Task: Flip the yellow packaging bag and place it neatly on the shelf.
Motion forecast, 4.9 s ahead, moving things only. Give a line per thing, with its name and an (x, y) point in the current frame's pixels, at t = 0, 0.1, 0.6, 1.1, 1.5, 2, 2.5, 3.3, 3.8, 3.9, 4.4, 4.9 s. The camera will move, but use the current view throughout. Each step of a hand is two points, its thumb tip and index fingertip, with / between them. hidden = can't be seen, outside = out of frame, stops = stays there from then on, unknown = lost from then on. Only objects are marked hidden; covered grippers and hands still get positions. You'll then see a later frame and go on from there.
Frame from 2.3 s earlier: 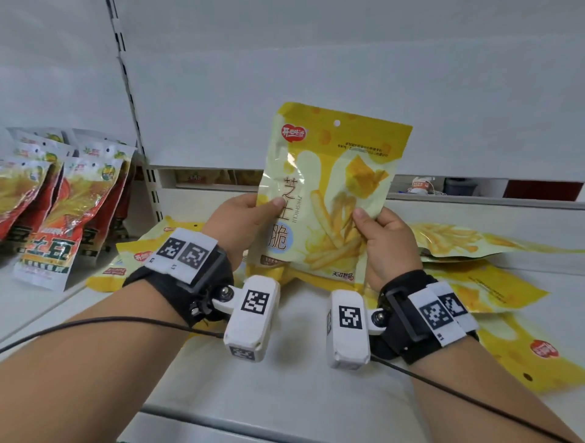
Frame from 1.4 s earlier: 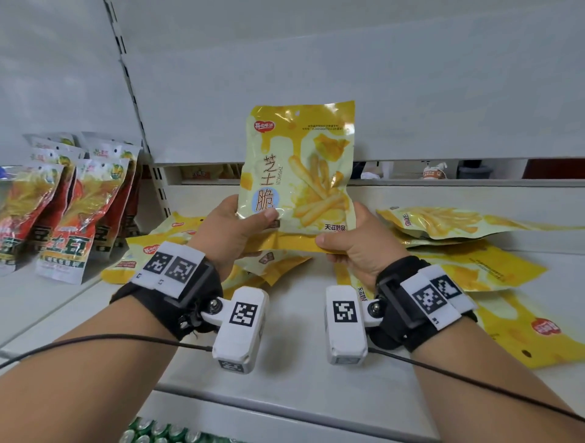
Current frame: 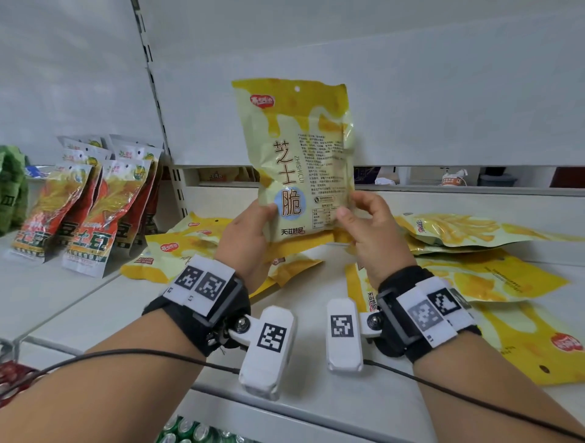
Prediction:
yellow cheese snack bag: (300, 164) (300, 167) (324, 199) (320, 209) (320, 205) (297, 207) (297, 226) (331, 204) (319, 203) (331, 189) (321, 173) (353, 169)
yellow cheese snack bag: (288, 267) (288, 267) (288, 267) (288, 267) (288, 267) (288, 267) (288, 267) (240, 247) (220, 228) (214, 217) (225, 180) (291, 193)
left hand: (276, 204)/(285, 206) (274, 205)/(282, 207) (265, 215)/(283, 212) (288, 218)/(293, 212) (276, 169)/(286, 172) (247, 157)/(258, 172) (225, 145)/(290, 163) (234, 224)/(232, 247) (225, 188)/(227, 208) (223, 180)/(221, 192) (225, 182)/(225, 170) (265, 194)/(266, 177)
right hand: (336, 205)/(345, 191) (336, 209)/(354, 192) (337, 213)/(343, 201) (354, 198)/(351, 197) (356, 193)/(348, 193) (356, 199)/(357, 200) (275, 252)/(294, 201) (348, 200)/(347, 197) (351, 199)/(352, 195) (362, 187)/(362, 183) (353, 182)/(348, 182) (346, 195)/(345, 196)

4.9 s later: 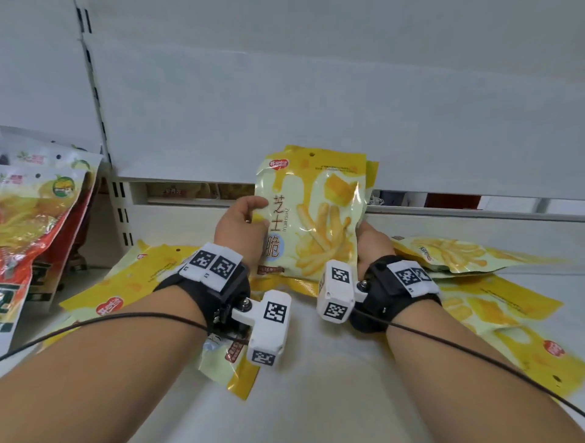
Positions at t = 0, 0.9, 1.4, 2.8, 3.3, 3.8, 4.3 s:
yellow cheese snack bag: (369, 196) (330, 166) (327, 173) stops
yellow cheese snack bag: (309, 222) (322, 238) (325, 245) stops
yellow cheese snack bag: (137, 297) (137, 297) (137, 297) (150, 261) (155, 256) (349, 291) (342, 296)
yellow cheese snack bag: (165, 256) (165, 256) (165, 256) (130, 291) (125, 238) (279, 240) (326, 191)
left hand: (265, 220)/(269, 201) (276, 245)/(283, 235) (261, 231)/(246, 217) (119, 297)/(98, 288) (138, 277)/(140, 263) (285, 286)/(295, 276) (319, 301)/(309, 269)
right hand: (349, 221)/(342, 219) (360, 224)/(359, 220) (397, 208)/(390, 214) (205, 256)/(206, 253) (221, 262)/(237, 250) (360, 288)/(359, 269) (336, 286)/(352, 272)

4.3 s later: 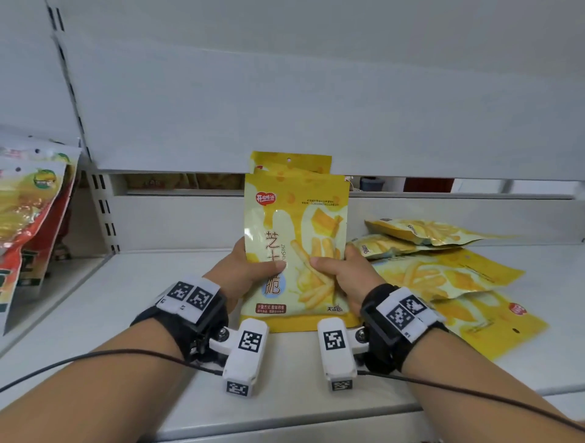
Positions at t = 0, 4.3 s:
yellow cheese snack bag: (428, 232) (479, 210)
yellow cheese snack bag: (388, 246) (450, 230)
left hand: (288, 270)/(280, 245) (398, 222)/(402, 224)
right hand: (302, 256)/(319, 247) (505, 223)/(501, 217)

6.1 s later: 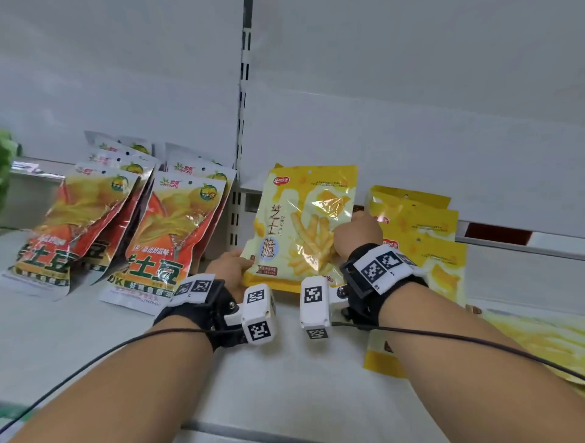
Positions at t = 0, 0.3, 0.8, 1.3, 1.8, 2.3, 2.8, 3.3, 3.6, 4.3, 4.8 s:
yellow cheese snack bag: (304, 228) (303, 245) (310, 249) (312, 253) (299, 257) (286, 246) stops
yellow cheese snack bag: (279, 170) (280, 185) (310, 189) stops
yellow cheese snack bag: (535, 338) (535, 338) (535, 338) (535, 338) (535, 338) (535, 338) (535, 338) outside (580, 356) (562, 330) (561, 309)
left hand: (252, 263)/(254, 252) (249, 267)/(250, 261) (252, 274)/(257, 268) (256, 249)/(260, 266) (242, 232)/(244, 233) (441, 239)/(451, 246) (554, 337)/(566, 315) outside/(564, 320) (571, 348)/(548, 311) (566, 329)/(525, 324) (568, 303)/(526, 302)
right hand: (347, 230)/(343, 226) (332, 244)/(335, 243) (330, 247)/(334, 249) (333, 247)/(335, 252) (322, 239)/(343, 231) (528, 271)/(523, 268) outside outside outside outside outside

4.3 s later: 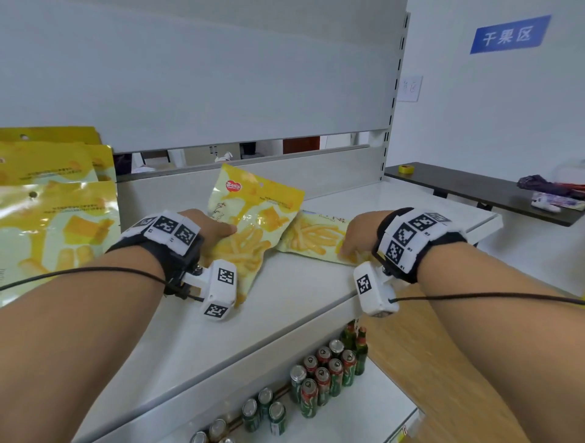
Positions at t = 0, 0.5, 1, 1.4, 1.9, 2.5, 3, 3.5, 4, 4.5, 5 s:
yellow cheese snack bag: (249, 228) (241, 211) (239, 201) (249, 210) (237, 228) (148, 173) outside outside outside outside outside
yellow cheese snack bag: (320, 237) (305, 228) (314, 261) (322, 256) (339, 258) (318, 175) outside outside outside outside outside
left hand: (239, 229)/(210, 238) (229, 205)/(205, 218) (230, 195)/(204, 214) (242, 201)/(216, 222) (225, 224)/(207, 243) (166, 181)/(158, 189) outside outside outside outside outside
right hand: (339, 251)/(357, 253) (281, 249)/(285, 229) (306, 253)/(310, 239) (316, 272)/(328, 271) (336, 255)/(376, 260) (343, 199)/(347, 202) outside outside outside outside outside

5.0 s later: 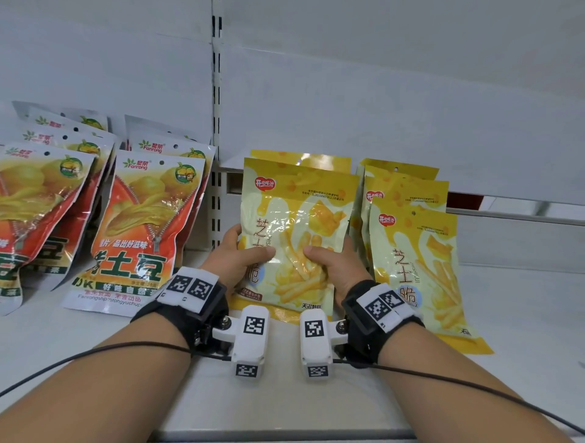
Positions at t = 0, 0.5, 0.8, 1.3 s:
yellow cheese snack bag: (292, 239) (295, 257) (291, 259) (295, 262)
yellow cheese snack bag: (302, 161) (302, 182) stops
left hand: (278, 254)/(258, 230) (288, 264)/(261, 238) (294, 272)/(252, 228) (305, 261)/(259, 206)
right hand: (300, 249)/(323, 228) (306, 236)/(348, 225) (303, 232)/(340, 225) (325, 219)/(351, 215)

